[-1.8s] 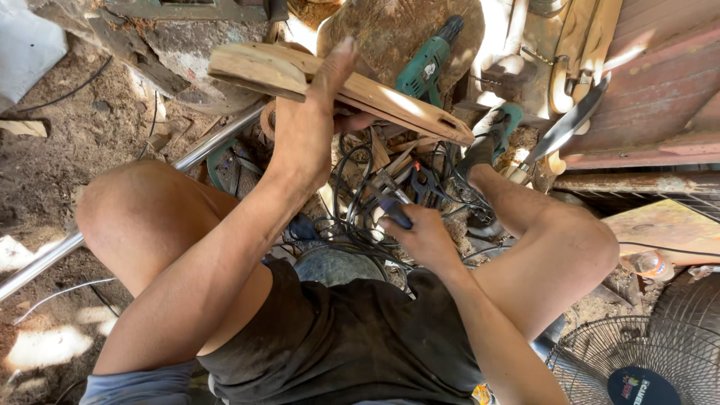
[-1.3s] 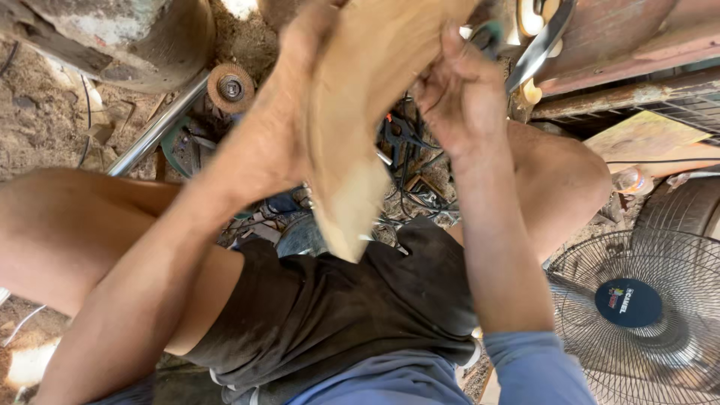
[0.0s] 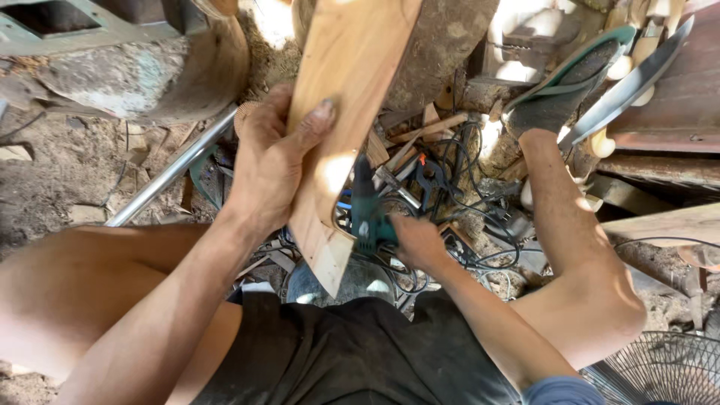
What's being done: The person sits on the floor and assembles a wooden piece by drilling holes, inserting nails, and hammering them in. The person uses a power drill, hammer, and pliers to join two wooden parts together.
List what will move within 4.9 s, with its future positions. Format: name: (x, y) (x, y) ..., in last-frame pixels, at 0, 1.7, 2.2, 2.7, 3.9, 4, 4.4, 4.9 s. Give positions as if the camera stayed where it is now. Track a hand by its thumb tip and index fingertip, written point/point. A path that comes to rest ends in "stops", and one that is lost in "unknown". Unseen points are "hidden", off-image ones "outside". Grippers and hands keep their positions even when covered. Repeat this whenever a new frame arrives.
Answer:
curved wooden sheath: (349, 90) (350, 68) (305, 139) (289, 151) (350, 32) (352, 30) (355, 19) (356, 22)
green power drill: (369, 214) (359, 242) stops
small dark-handled hammer: hidden hidden hidden hidden (470, 138) (468, 137) (464, 170) (515, 145)
rusty sledgehammer: hidden (428, 37) (408, 68) stops
left hand: (332, 113)/(327, 99) (330, 114)/(332, 115) (307, 128)/(293, 112) (285, 140)/(280, 127) (356, 41)/(310, 30) (353, 42)/(312, 26) (355, 33)/(316, 15) (351, 32)/(317, 16)
right hand: (403, 247)/(394, 220) (380, 39)/(413, 22) (438, 174)/(439, 174) (391, 227)/(389, 221) (455, 147)/(466, 151) (455, 147)/(461, 159) (446, 164)/(453, 172) (497, 140)/(508, 134)

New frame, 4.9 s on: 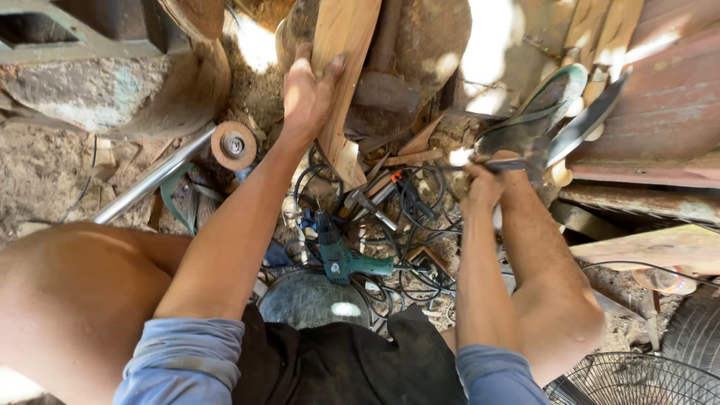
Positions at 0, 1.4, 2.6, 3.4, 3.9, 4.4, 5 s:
curved wooden sheath: (343, 51) (349, 51) (486, 67) (324, 125) (330, 131) (333, 129) (334, 122)
small dark-handled hammer: (486, 166) (389, 111) (451, 136) (407, 126) (389, 107) (391, 108) (383, 106)
left hand: (339, 59)/(307, 44) (344, 59)/(323, 47) (370, 81)/(372, 61) (333, 67)/(294, 50) (346, 74)/(327, 51) (350, 72)/(331, 47) (351, 68)/(325, 41)
right hand: (470, 163)/(480, 157) (370, 121)/(379, 129) (501, 117)/(440, 122) (390, 143)/(392, 152) (376, 116)/(387, 122) stops

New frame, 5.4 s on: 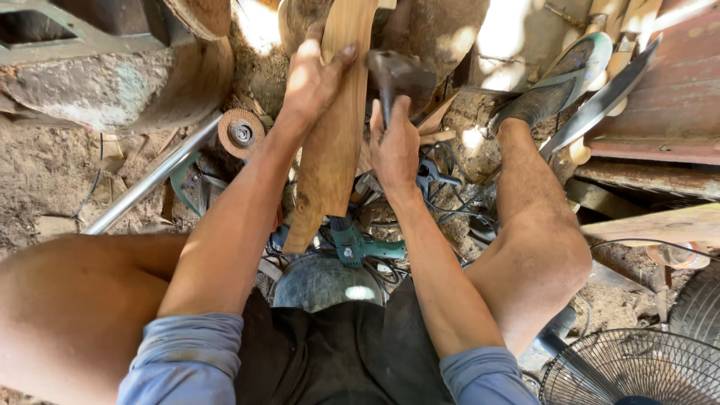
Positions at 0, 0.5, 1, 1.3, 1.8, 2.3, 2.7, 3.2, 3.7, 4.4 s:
left hand: (349, 57)/(319, 30) (351, 57)/(313, 30) (350, 54)/(329, 28) (352, 55)/(321, 28) (353, 53)/(321, 25) (351, 52)/(330, 26) (366, 78)/(326, 29) (354, 59)/(320, 42) (353, 65)/(315, 44) (352, 69)/(317, 50)

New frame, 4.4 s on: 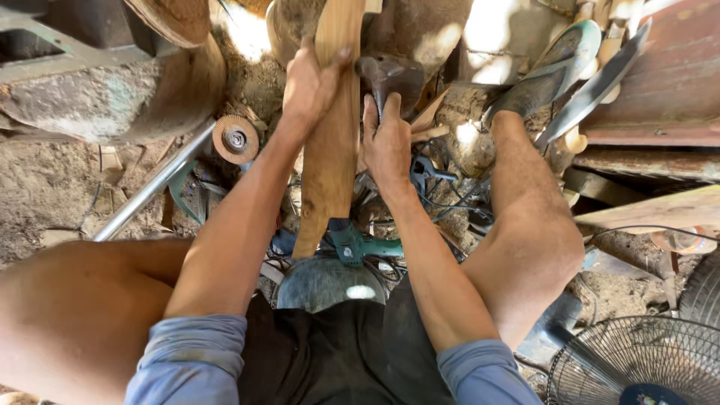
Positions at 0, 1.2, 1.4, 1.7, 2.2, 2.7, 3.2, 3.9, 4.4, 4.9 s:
curved wooden sheath: (335, 117) (329, 22) (329, 32) (331, 39) (337, 39) (323, 54) (367, 51) (368, 80) (368, 98) (328, 103)
small dark-handled hammer: (380, 99) (428, 82) (397, 86) (384, 81) (382, 84) (402, 88) (407, 85) (421, 61) (405, 104) (394, 79)
left hand: (342, 59)/(307, 41) (330, 46)/(295, 24) (334, 44)/(287, 25) (337, 46)/(296, 28) (345, 43)/(298, 24) (304, 39)/(340, 74) (352, 52)/(406, 96) (346, 63)/(355, 86) (371, 62)/(368, 59) (322, 44)/(308, 37)
right hand: (369, 105)/(379, 112) (409, 84)/(403, 102) (386, 84)/(385, 99) (372, 82)/(382, 91) (371, 82)/(379, 91) (389, 94)/(402, 85) (384, 90)/(387, 88) (395, 83)/(423, 38) (382, 102)/(382, 103) (381, 72)/(391, 72)

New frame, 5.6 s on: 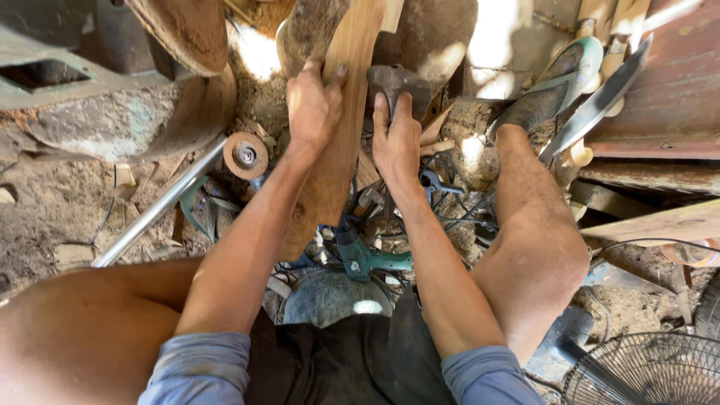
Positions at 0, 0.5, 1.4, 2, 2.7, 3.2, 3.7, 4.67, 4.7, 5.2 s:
curved wooden sheath: (340, 124) (337, 124) (347, 111) (407, 209) (410, 195) (382, 151) (337, 114) (321, 95) (321, 87) (325, 95)
green power drill: (356, 256) (356, 256) (356, 256) (356, 256) (356, 256) (356, 256) (357, 248) (385, 272) (371, 265) (352, 276)
small dark-handled hammer: (393, 104) (388, 103) (434, 125) (409, 196) stops
left hand: (338, 63)/(324, 52) (329, 62)/(316, 55) (337, 71)/(358, 104) (380, 206)/(429, 203) (351, 239)/(373, 200) (342, 230)/(332, 184) (306, 184)/(288, 156) (274, 168)/(242, 129) (273, 168)/(240, 129) (269, 165)/(257, 143)
right hand: (382, 93)/(392, 97) (378, 90)/(388, 96) (427, 138)/(432, 133) (497, 143)/(487, 104) (465, 151)/(443, 116) (453, 133)/(430, 123) (380, 261)/(371, 225) (382, 263)/(378, 229) (373, 268)/(368, 237) (358, 282)/(351, 249)

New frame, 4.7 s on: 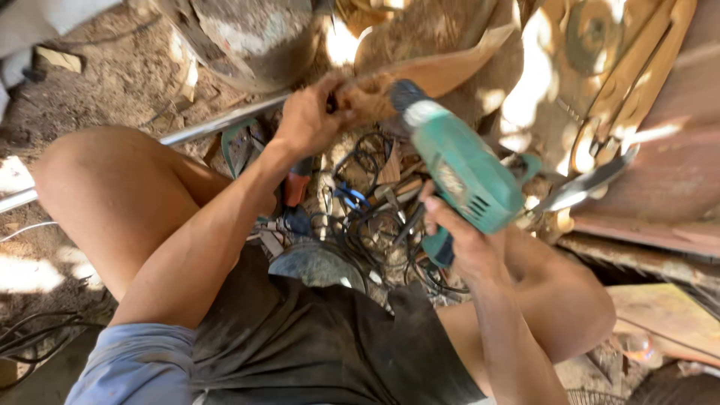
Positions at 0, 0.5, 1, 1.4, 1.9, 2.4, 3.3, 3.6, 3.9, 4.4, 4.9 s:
curved wooden sheath: (425, 77) (428, 82) (423, 86) (424, 84) (426, 84) (476, 107) (491, 112) (501, 111) (479, 102) (471, 113) (517, 118)
green power drill: (464, 169) (437, 180) (436, 181) (437, 180) (446, 168) (448, 154) (477, 137) (528, 167) (573, 177) (649, 208) (540, 169)
left hand: (356, 120)/(345, 81) (356, 115)/(357, 94) (357, 114)/(356, 94) (358, 115)/(357, 95) (363, 114)/(362, 99) (417, 146)/(428, 131) (427, 156)/(428, 146) (445, 117)/(446, 103) (417, 118)/(415, 108) (425, 120)/(432, 76) (458, 273)/(463, 252)
right hand: (428, 207)/(430, 184) (408, 216)/(412, 190) (410, 216)/(413, 190) (411, 215)/(416, 195) (420, 210)/(427, 174) (446, 196)/(462, 170) (463, 183)/(467, 175) (491, 196)/(494, 170) (525, 195)/(529, 167) (590, 220)/(578, 195) (593, 197)/(582, 181)

